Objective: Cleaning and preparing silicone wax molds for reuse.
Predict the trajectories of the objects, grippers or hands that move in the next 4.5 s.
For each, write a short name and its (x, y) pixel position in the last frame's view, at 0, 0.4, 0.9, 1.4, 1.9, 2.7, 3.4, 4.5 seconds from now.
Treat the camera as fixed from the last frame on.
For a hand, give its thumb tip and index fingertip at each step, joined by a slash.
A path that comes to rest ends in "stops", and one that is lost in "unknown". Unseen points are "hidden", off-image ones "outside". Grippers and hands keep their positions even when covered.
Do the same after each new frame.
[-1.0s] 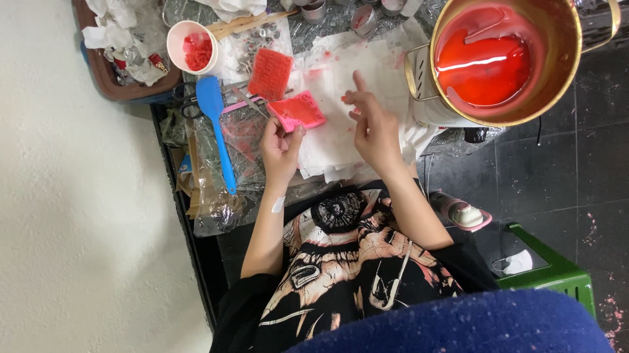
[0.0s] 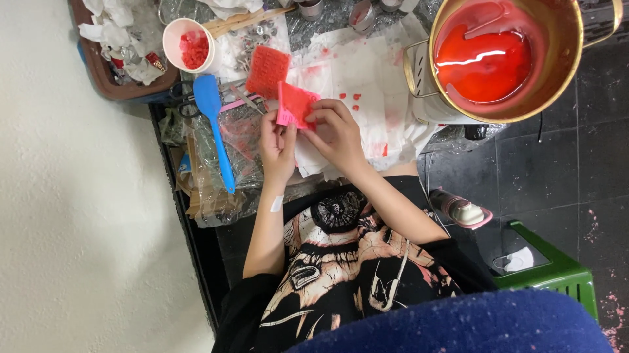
pink silicone mold coated with red wax: (297, 107) (291, 107) (293, 105) (296, 105) (298, 108) (298, 112) (295, 131) (287, 132)
left hand: (293, 124)/(286, 114) (299, 126)/(284, 111) (290, 123)/(278, 111) (294, 127)/(279, 112) (302, 130)/(281, 109) (302, 135)/(286, 112) (300, 139)/(293, 126) (298, 135)/(286, 124)
right hand: (305, 132)/(312, 119) (308, 131)/(308, 117) (310, 127)/(317, 107) (320, 126)/(330, 94) (315, 130)/(323, 97) (317, 134)/(321, 100) (323, 127)/(318, 122) (319, 127)/(309, 129)

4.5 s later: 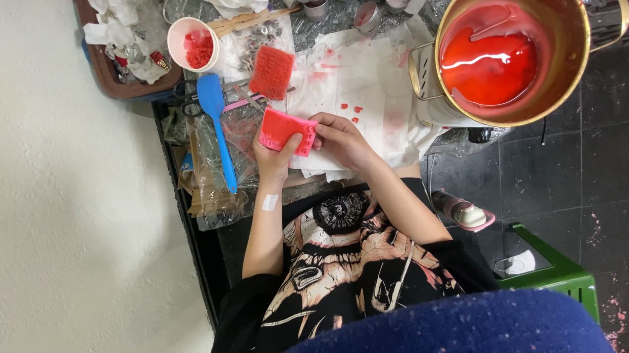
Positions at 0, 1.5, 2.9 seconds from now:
left hand: (298, 134)/(287, 123) (294, 132)/(280, 120) (294, 130)/(267, 109)

